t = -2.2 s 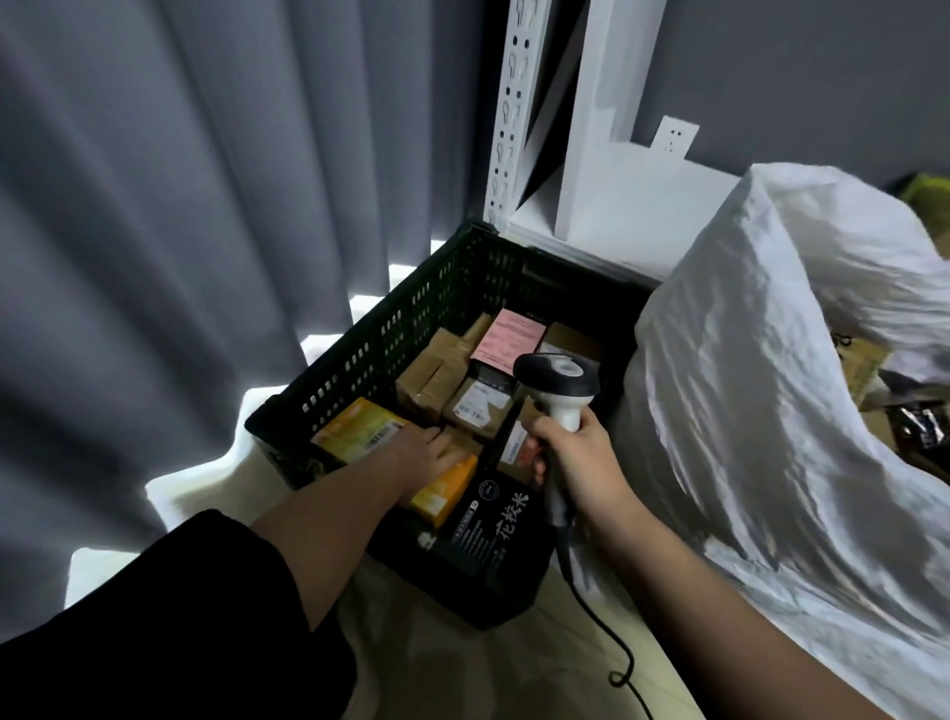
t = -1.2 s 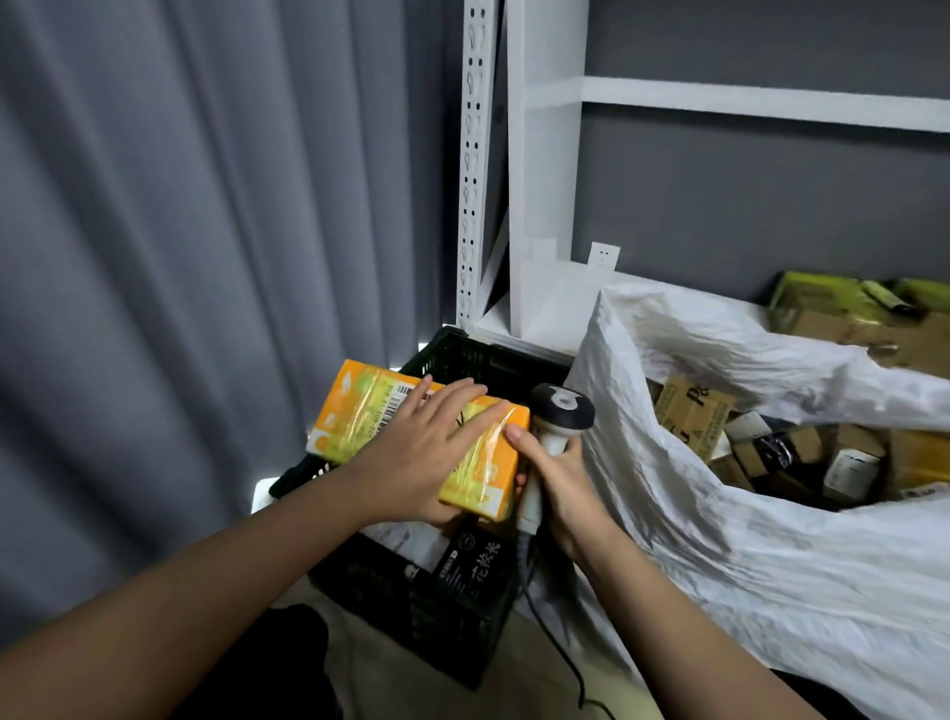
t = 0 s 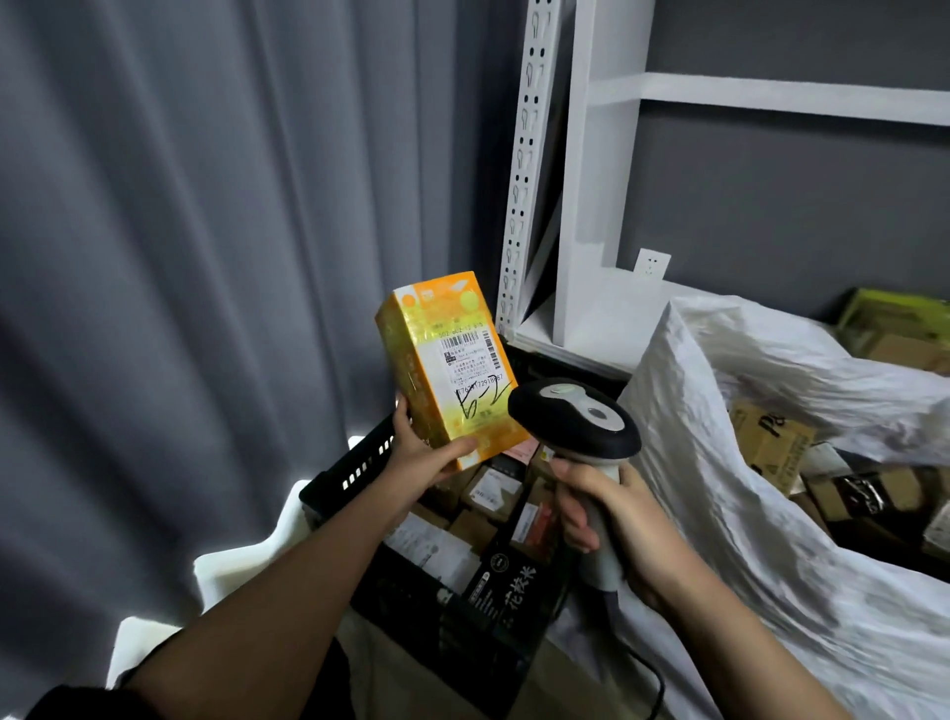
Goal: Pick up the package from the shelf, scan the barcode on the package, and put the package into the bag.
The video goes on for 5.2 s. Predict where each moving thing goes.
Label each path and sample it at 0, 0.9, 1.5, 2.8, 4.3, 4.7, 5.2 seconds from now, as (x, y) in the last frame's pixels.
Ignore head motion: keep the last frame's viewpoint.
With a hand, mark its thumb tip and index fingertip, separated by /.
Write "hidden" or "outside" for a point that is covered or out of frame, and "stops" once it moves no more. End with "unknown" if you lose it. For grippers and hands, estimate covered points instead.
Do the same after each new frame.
handheld barcode scanner: (583, 460) (603, 450) outside (592, 473) (625, 446) (628, 427) (621, 431)
orange and yellow box: (450, 367) (477, 381) (765, 221) (838, 575) stops
black box with white lettering: (505, 588) (505, 588) (505, 588) (505, 588) (521, 436) (501, 426) (472, 387)
left hand: (480, 438)/(410, 390) (491, 455)/(428, 395) (746, 272)/(653, 229) (482, 547)/(469, 516) (519, 488)/(500, 382) (435, 388)/(474, 436) (480, 431)/(420, 375)
right hand: (548, 466)/(572, 492) (568, 455)/(583, 471) outside (566, 461)/(574, 465) (566, 430)/(600, 415) (561, 436)/(597, 385) (578, 422)/(595, 411)

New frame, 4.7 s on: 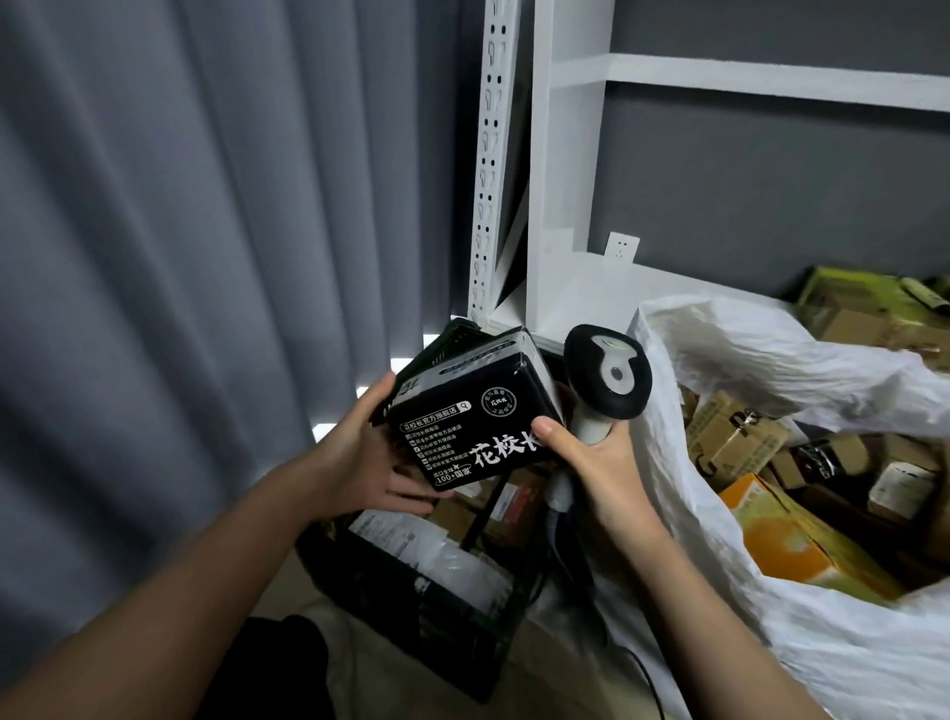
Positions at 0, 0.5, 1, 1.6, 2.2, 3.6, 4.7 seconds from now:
handheld barcode scanner: (595, 408) (589, 412) (605, 414) (607, 404) (557, 436) outside (545, 454)
black box with white lettering: (472, 413) (442, 375) (490, 379) (507, 407) (439, 386) (882, 451) (831, 495)
left hand: (402, 377)/(446, 424) (450, 419)/(388, 365) (494, 455)/(424, 362) (466, 423)/(463, 396) (459, 422)/(417, 403) (926, 471)/(904, 397) (471, 521)/(457, 487)
right hand: (530, 420)/(565, 368) (547, 406)/(564, 394) (557, 389)/(580, 370) (551, 392)/(577, 377) (528, 443)/(544, 468) outside (527, 447)/(541, 449)

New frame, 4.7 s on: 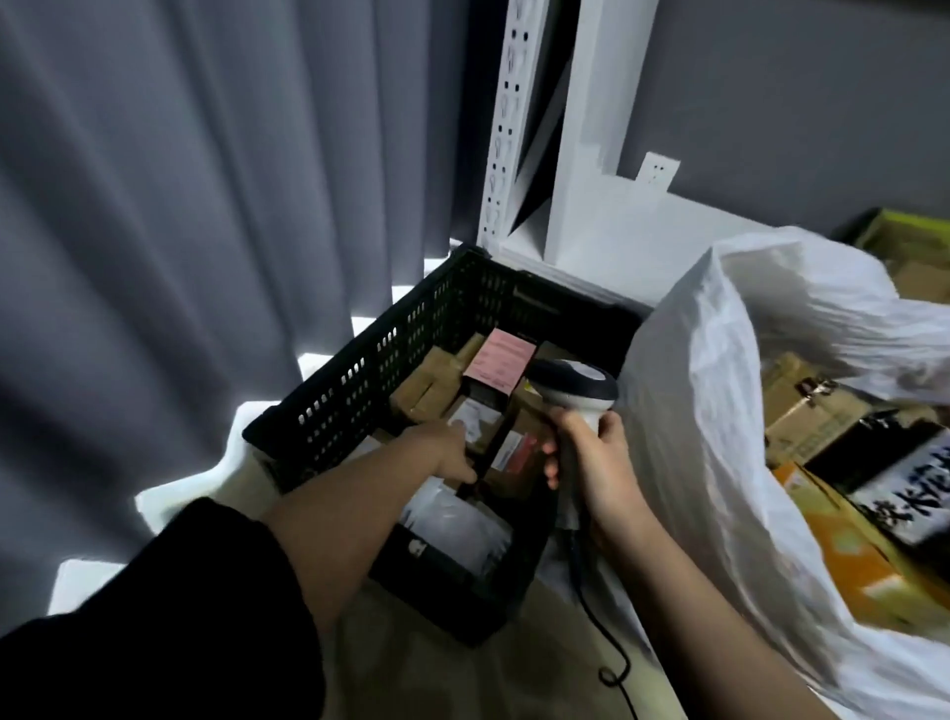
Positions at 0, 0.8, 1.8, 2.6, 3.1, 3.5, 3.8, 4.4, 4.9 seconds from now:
handheld barcode scanner: (573, 416) (581, 426) (670, 372) (655, 401) (627, 446) (621, 442) (621, 438) outside outside
small brown box with blue-marked label: (517, 451) (494, 428) (553, 338) (467, 292) (462, 280) (458, 283) (458, 283) (598, 208) (917, 343)
left hand: (473, 477)/(457, 436) (514, 441)/(475, 410) (498, 330)/(545, 348) (431, 304)/(382, 259) (418, 296)/(388, 287) (419, 297)/(382, 288) (421, 298)/(382, 289) (638, 227)/(516, 195) outside
right hand: (553, 407)/(568, 409) (555, 429)/(567, 425) (605, 351)/(618, 338) (609, 406)/(623, 422) (579, 467)/(613, 506) (577, 462)/(605, 484) (581, 459)/(600, 474) outside outside

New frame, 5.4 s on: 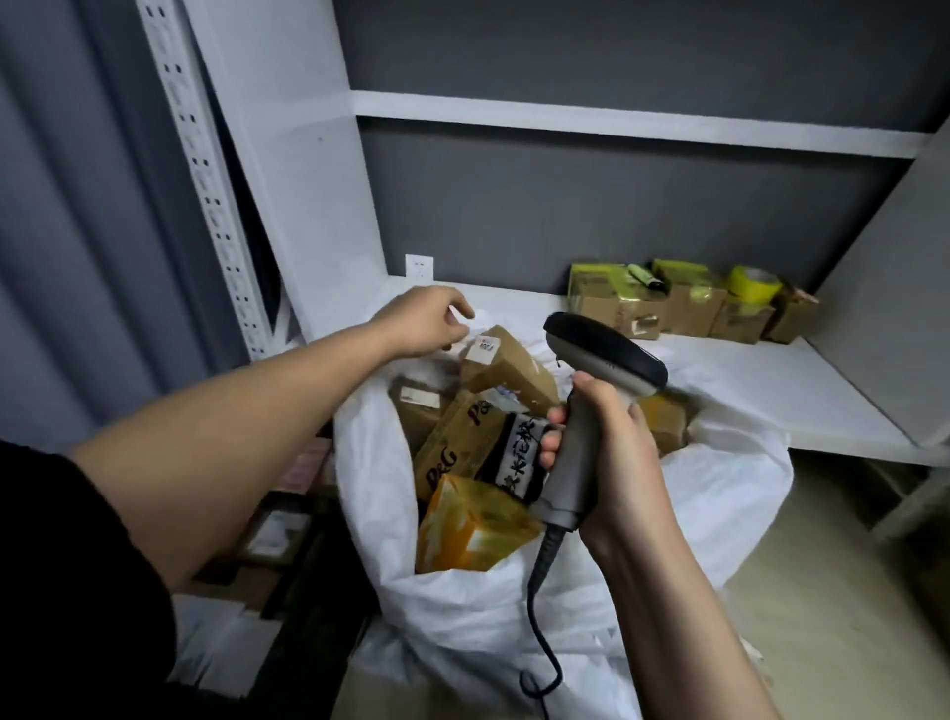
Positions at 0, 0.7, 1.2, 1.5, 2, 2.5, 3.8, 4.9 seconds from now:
handheld barcode scanner: (592, 398) (261, 515) (299, 507) (301, 500) (287, 471) (305, 412) (156, 488) (178, 488)
shiny white padded mailer: (240, 653) (240, 653) (240, 653) (236, 651) (141, 491) (109, 431) (109, 398) (145, 402)
left hand: (465, 326)/(472, 316) (182, 608)/(188, 586) (251, 662)/(284, 612) (254, 639)/(267, 620) (152, 491)/(146, 483) (168, 502)/(136, 438) (113, 447)/(122, 437) (119, 451)/(126, 445)
right hand: (571, 372)/(575, 377) (233, 505)/(246, 512) (277, 499)/(286, 506) (278, 495)/(288, 498) (239, 479)/(256, 477) (235, 438)/(285, 401) (95, 508)/(124, 524) (123, 507)/(148, 540)

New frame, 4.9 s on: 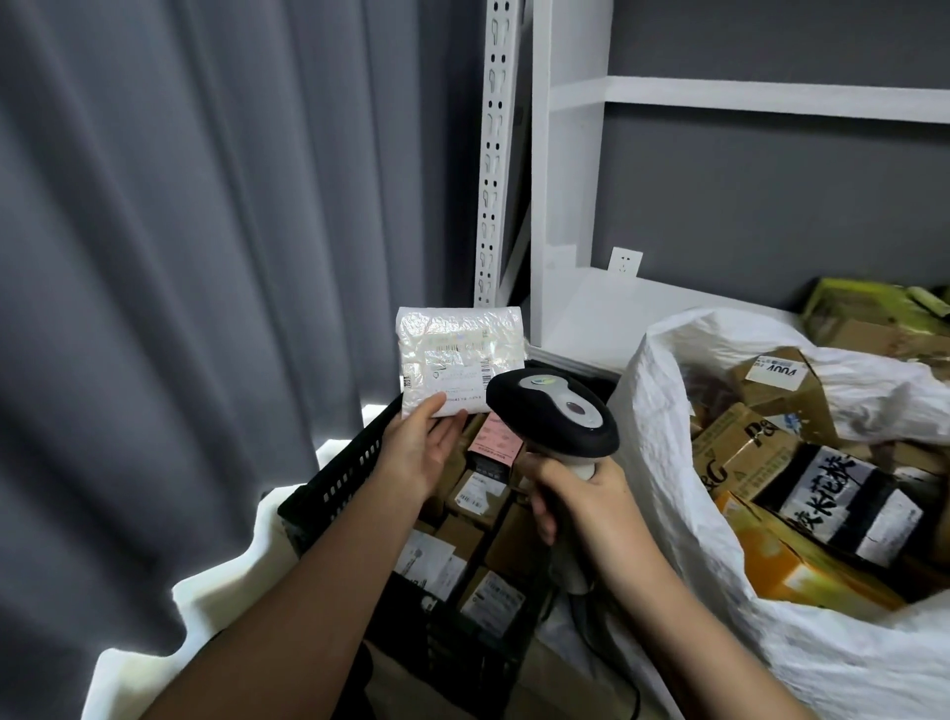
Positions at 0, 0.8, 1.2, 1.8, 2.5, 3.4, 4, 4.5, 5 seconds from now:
handheld barcode scanner: (561, 448) outside outside (539, 491) (504, 509) (631, 442) (610, 427) (592, 432) (601, 429)
shiny white padded mailer: (462, 359) (917, 366) (903, 453) stops
flat white envelope marked 2005: (423, 558) (423, 558) (423, 558) (423, 558) (382, 540) (499, 387) (476, 355) (490, 362) (491, 364)
left hand: (450, 398)/(448, 393) (916, 364)/(906, 361) (859, 388)/(895, 377) (433, 512)/(431, 496) (453, 547)/(469, 544) (467, 419)/(470, 404) (507, 416)/(499, 399) (520, 422)/(519, 430) (521, 427)/(516, 422)
right hand: (512, 453)/(537, 488) outside outside (513, 476)/(521, 486) (483, 498)/(490, 511) (591, 442)/(605, 463) (567, 428)/(574, 458) (549, 435)/(553, 475) (561, 432)/(567, 477)

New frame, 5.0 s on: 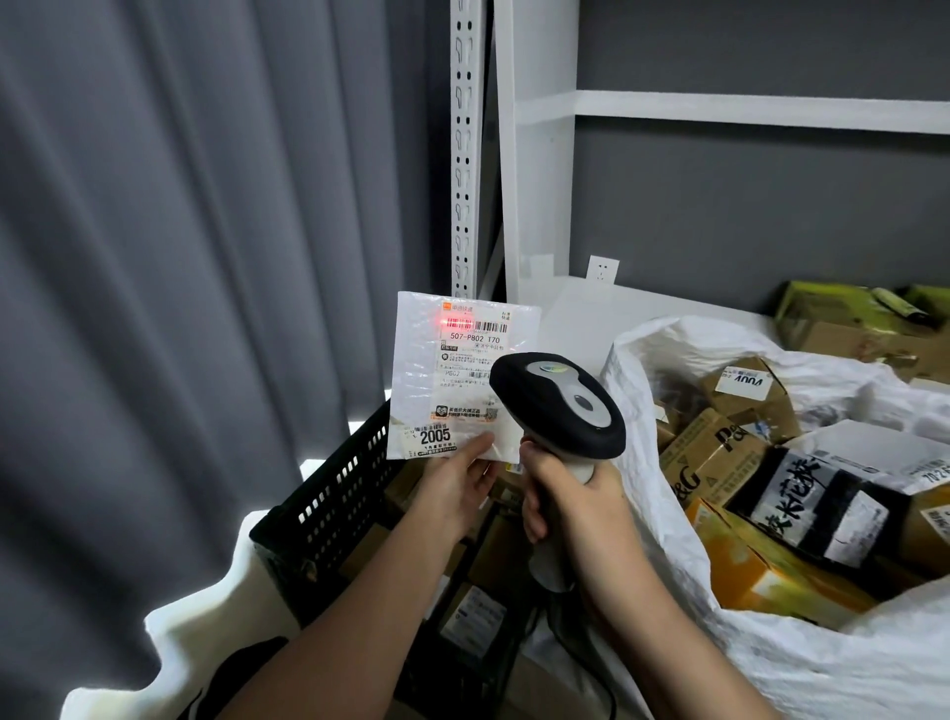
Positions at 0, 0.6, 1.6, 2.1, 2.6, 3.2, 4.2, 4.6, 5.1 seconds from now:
handheld barcode scanner: (560, 442) (893, 456) (946, 483) (501, 500) (495, 494) (529, 471) (549, 432) (557, 426) (558, 396)
flat white envelope marked 2005: (462, 377) (636, 329) (713, 367) hidden hidden hidden hidden hidden hidden
long brown box with white label: (439, 586) (439, 586) (439, 586) (439, 586) (433, 565) (420, 532) (474, 402) (477, 401) (453, 370)
left hand: (493, 440)/(490, 434) (583, 385)/(596, 369) (674, 383)/(674, 382) (423, 556)/(407, 532) (436, 609)/(423, 542) (437, 529)/(401, 479) (481, 471)/(428, 380) (453, 434)/(384, 373) (427, 441)/(425, 427)
right hand: (521, 447)/(527, 492) (827, 431)/(835, 456) (886, 462)/(906, 493) (473, 498)/(481, 496) (473, 489)/(483, 489) (500, 476)/(503, 481) (489, 414)/(511, 412) (506, 401)/(512, 403) (515, 392)/(529, 380)

